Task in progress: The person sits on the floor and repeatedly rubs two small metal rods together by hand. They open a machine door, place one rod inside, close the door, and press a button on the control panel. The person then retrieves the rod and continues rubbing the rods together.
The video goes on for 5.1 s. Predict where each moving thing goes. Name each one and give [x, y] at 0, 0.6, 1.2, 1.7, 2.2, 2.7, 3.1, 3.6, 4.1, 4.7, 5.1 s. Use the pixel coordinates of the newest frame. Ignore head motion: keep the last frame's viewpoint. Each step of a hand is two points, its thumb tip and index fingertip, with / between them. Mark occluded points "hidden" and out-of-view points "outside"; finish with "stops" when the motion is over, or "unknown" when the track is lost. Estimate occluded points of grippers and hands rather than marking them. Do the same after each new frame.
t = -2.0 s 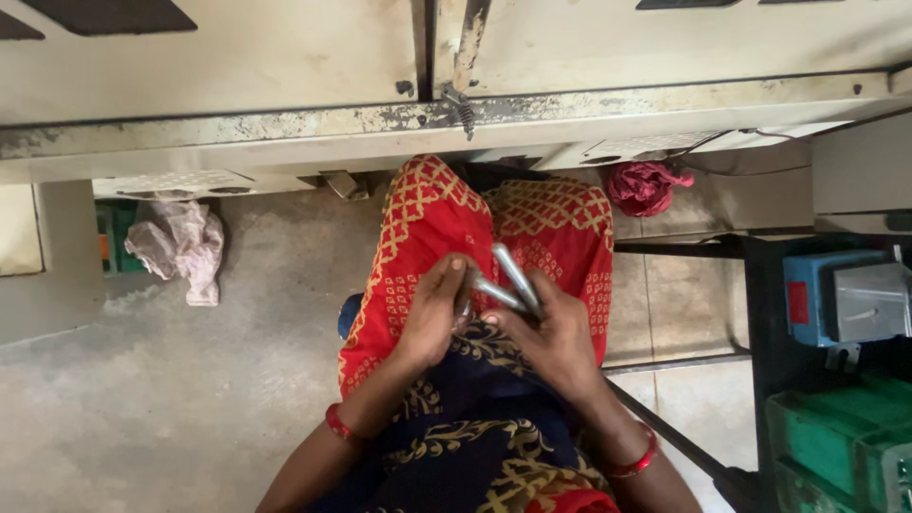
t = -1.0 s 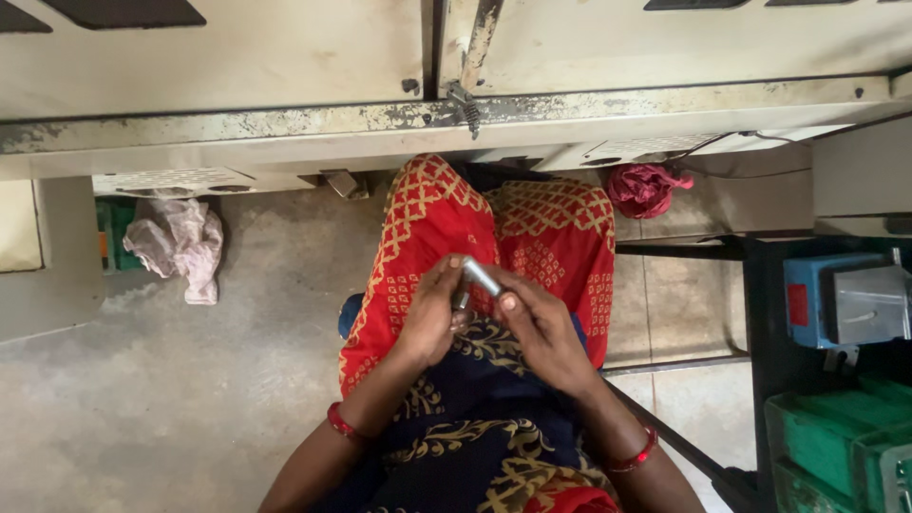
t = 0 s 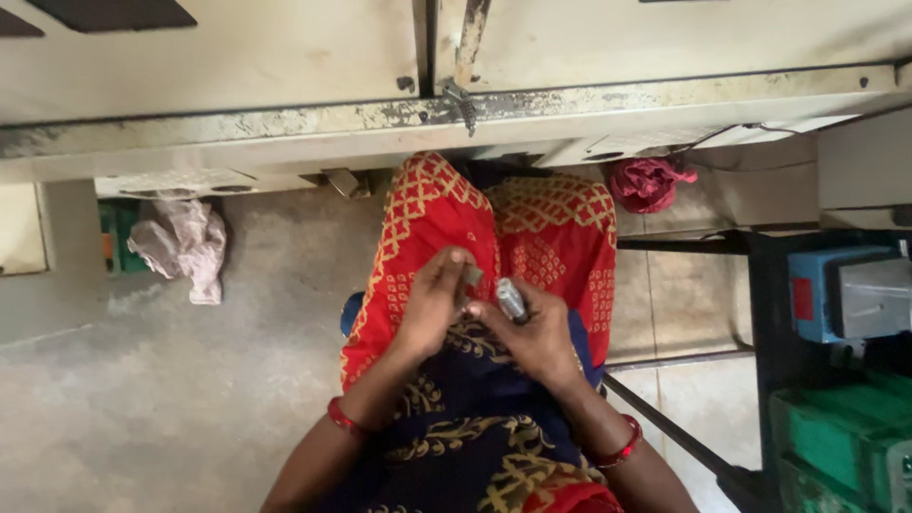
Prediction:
shiny machined metal rod: [509, 304] [467, 299] [470, 297] [479, 293] [466, 293] [530, 289] [685, 352] [749, 375] [756, 368] [644, 299] [478, 287]
shiny machined metal rod: [517, 299] [500, 290] [503, 286] [495, 286] [493, 279] [541, 276] [690, 343] [752, 365] [760, 361] [653, 299] [571, 272]
small notched metal gauge plate: [469, 282] [467, 293] [467, 293] [454, 292] [468, 292] [507, 310] [730, 306] [792, 359] [805, 358] [797, 346] [797, 346]
left hand: [455, 255]/[475, 270] [457, 254]/[478, 273] [455, 255]/[477, 274] [444, 251]/[466, 266] [455, 256]/[476, 273] [499, 263]/[508, 262] [543, 288]/[554, 278] [541, 293]/[553, 287] [539, 293]/[552, 287] [528, 284]/[545, 279] [466, 261]/[497, 249]
right hand: [475, 305]/[492, 301] [479, 309]/[480, 306] [483, 302]/[479, 301] [476, 309]/[481, 273] [480, 303]/[484, 274] [506, 295]/[510, 279] [728, 323]/[721, 324] [776, 364]/[771, 352] [789, 360]/[793, 348] [644, 296]/[642, 278] [563, 278]/[565, 229]

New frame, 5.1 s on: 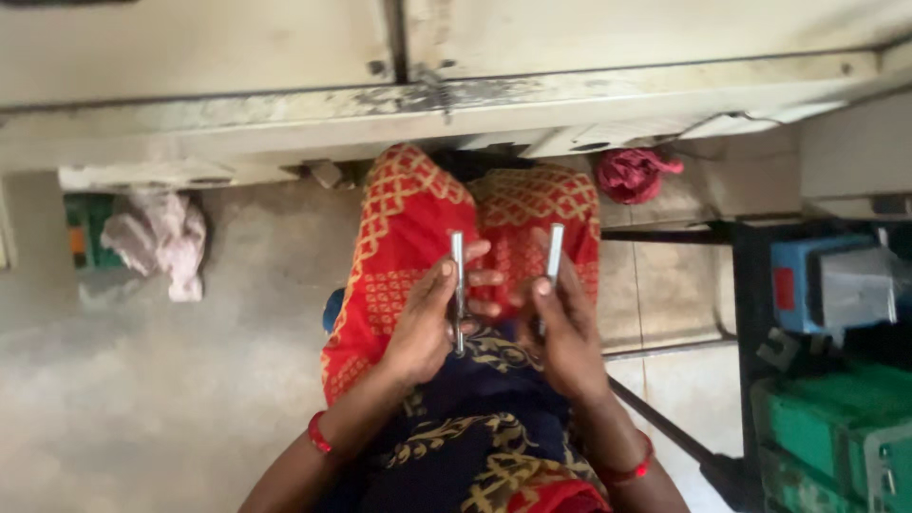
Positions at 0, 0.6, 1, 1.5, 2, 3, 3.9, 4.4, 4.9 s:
shiny machined metal rod: [459, 292] [437, 292] [443, 292] [427, 301] [422, 303] [426, 300] [432, 295] [428, 304] [410, 298]
shiny machined metal rod: [550, 279] [494, 316] [483, 327] [488, 323] [484, 328] [488, 307] [514, 305] [519, 304] [506, 301]
left hand: [445, 266]/[478, 253] [409, 264]/[467, 248] [414, 273]/[473, 264] [397, 272]/[461, 266] [391, 280]/[458, 281] [428, 298]/[463, 261] [427, 293]/[453, 286] [400, 280]/[463, 272] [427, 282]/[440, 266]
right hand: [542, 286]/[543, 235] [499, 344]/[498, 298] [483, 343]/[480, 308] [502, 347]/[496, 309] [497, 348]/[492, 315] [503, 325]/[499, 291] [523, 312]/[508, 279] [517, 301]/[522, 271] [503, 305]/[513, 285]

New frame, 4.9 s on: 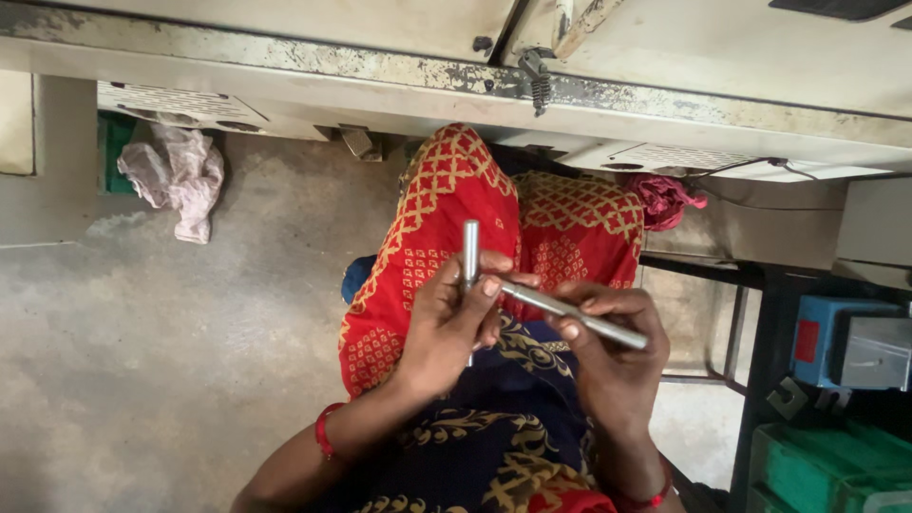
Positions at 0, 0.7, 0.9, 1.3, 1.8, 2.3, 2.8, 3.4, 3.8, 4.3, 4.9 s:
shiny machined metal rod: [470, 291] [469, 291] [469, 290] [468, 291] [473, 293] [476, 288] [475, 287] [484, 290] [485, 296] [484, 293] [504, 306]
shiny machined metal rod: [573, 313] [526, 323] [525, 324] [525, 326] [528, 325] [531, 326] [528, 327] [556, 310] [573, 310] [552, 302] [495, 323]
left hand: [492, 279]/[507, 265] [450, 260]/[504, 256] [447, 261]/[504, 257] [446, 264]/[503, 257] [451, 273]/[508, 263] [463, 284]/[495, 232] [466, 287]/[496, 237] [491, 296]/[505, 246] [464, 276]/[518, 257] [475, 280]/[509, 245] [478, 279]/[525, 261]
right hand: [568, 317]/[585, 299] [532, 345]/[529, 304] [531, 347]/[530, 309] [529, 348]/[528, 311] [528, 345]/[531, 313] [537, 344]/[536, 306] [533, 348]/[533, 311] [566, 323]/[551, 281] [589, 319]/[563, 287] [568, 316]/[545, 277] [496, 339]/[488, 337]

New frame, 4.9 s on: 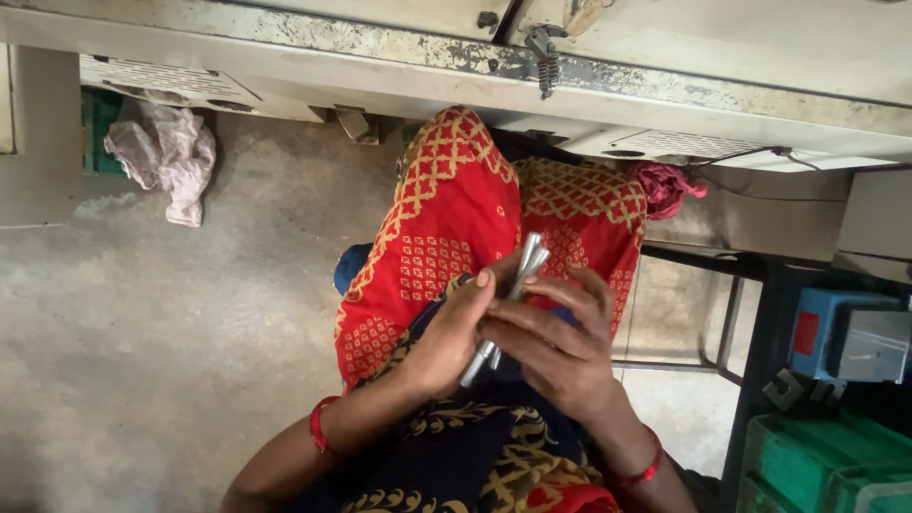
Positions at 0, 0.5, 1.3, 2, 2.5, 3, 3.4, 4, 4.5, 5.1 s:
shiny machined metal rod: [510, 299] [505, 279] [471, 284] [471, 285] [470, 284] [491, 293] [503, 303] [529, 306] [532, 306] [507, 297]
shiny machined metal rod: [500, 316] [483, 272] [525, 323] [519, 332] [519, 322] [587, 307] [598, 314] [593, 292] [583, 293] [558, 294]
left hand: [485, 270]/[532, 253] [494, 278]/[512, 236] [449, 256]/[507, 245] [449, 274]/[502, 259] [452, 276]/[505, 258] [485, 288]/[520, 246] [486, 287]/[536, 262] [520, 333]/[523, 248] [523, 323]/[535, 277] [495, 286]/[526, 263]
right hand: [501, 333]/[493, 330] [496, 326]/[517, 284] [534, 344]/[536, 305] [519, 344]/[530, 319] [523, 335]/[525, 308] [599, 330]/[575, 295] [583, 321]/[580, 308] [568, 305]/[572, 271] [565, 309]/[552, 282] [555, 304]/[550, 262]

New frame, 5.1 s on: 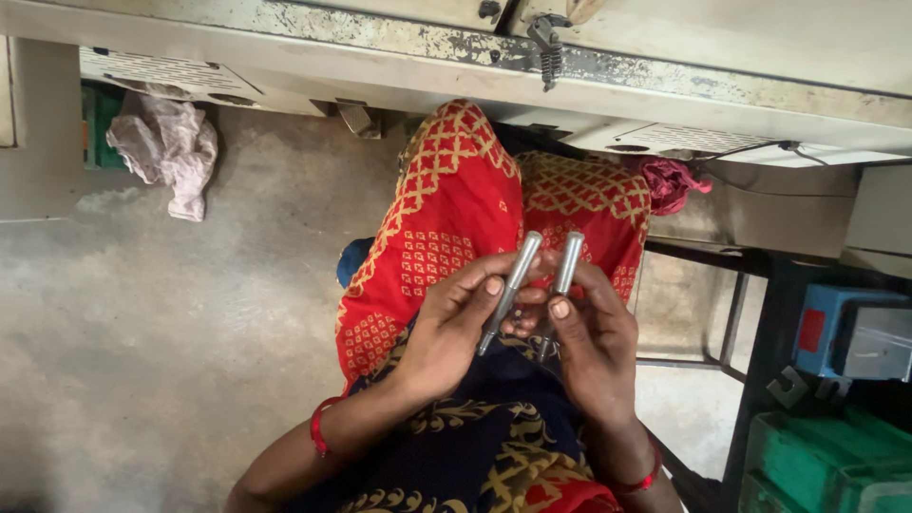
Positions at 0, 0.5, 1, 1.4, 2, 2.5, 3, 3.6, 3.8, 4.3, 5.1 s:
shiny machined metal rod: [509, 292] [502, 274] [539, 298] [695, 335] [708, 338] [603, 347] [610, 367] outside outside hidden hidden
shiny machined metal rod: [560, 289] [527, 288] [556, 304] [700, 344] [714, 345] [619, 351] [627, 372] outside outside hidden hidden
left hand: [497, 281]/[528, 259] [514, 291]/[528, 245] [557, 318]/[578, 285] [604, 331]/[615, 273] [625, 329]/[642, 304] [630, 365]/[663, 329] [632, 380]/[663, 353] [634, 360]/[668, 337] [632, 363]/[667, 341] [601, 333]/[630, 307] [594, 314]/[617, 286]
right hand: [557, 300]/[552, 257] [524, 304]/[542, 280] [529, 322]/[551, 287] [686, 333]/[674, 327] [707, 331]/[697, 325] [568, 347]/[574, 331] [568, 354]/[576, 327] outside outside outside outside

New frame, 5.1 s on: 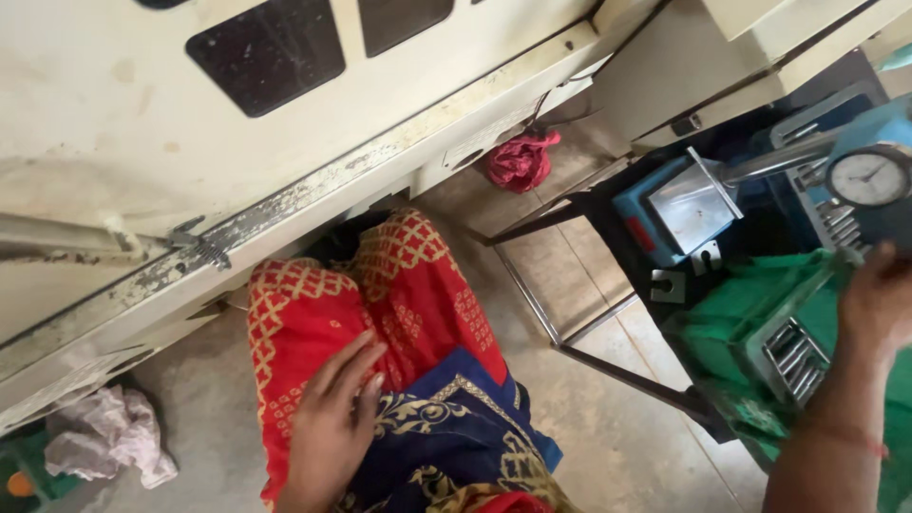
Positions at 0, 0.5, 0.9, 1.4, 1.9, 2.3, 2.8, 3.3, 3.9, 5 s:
pair of dark steel rods: hidden hidden hidden hidden [828, 334] [816, 350] [583, 325] [240, 486] [235, 456] [183, 432]
left hand: [379, 376]/[378, 343] [386, 387]/[388, 354] [344, 394]/[341, 363] [346, 397]/[343, 365] [353, 402]/[354, 372] [354, 404]/[355, 372] [357, 393]/[346, 343] [241, 425]/[239, 366] [255, 420]/[274, 409] [186, 453]/[205, 391]
right hand: [880, 258]/[879, 262] [757, 342]/[748, 313] [770, 318]/[769, 295] [787, 309]/[792, 288] [804, 302]/[808, 288] [823, 294]/[819, 285] [561, 307]/[553, 290] [185, 486]/[148, 490] outside [214, 466]/[198, 437]

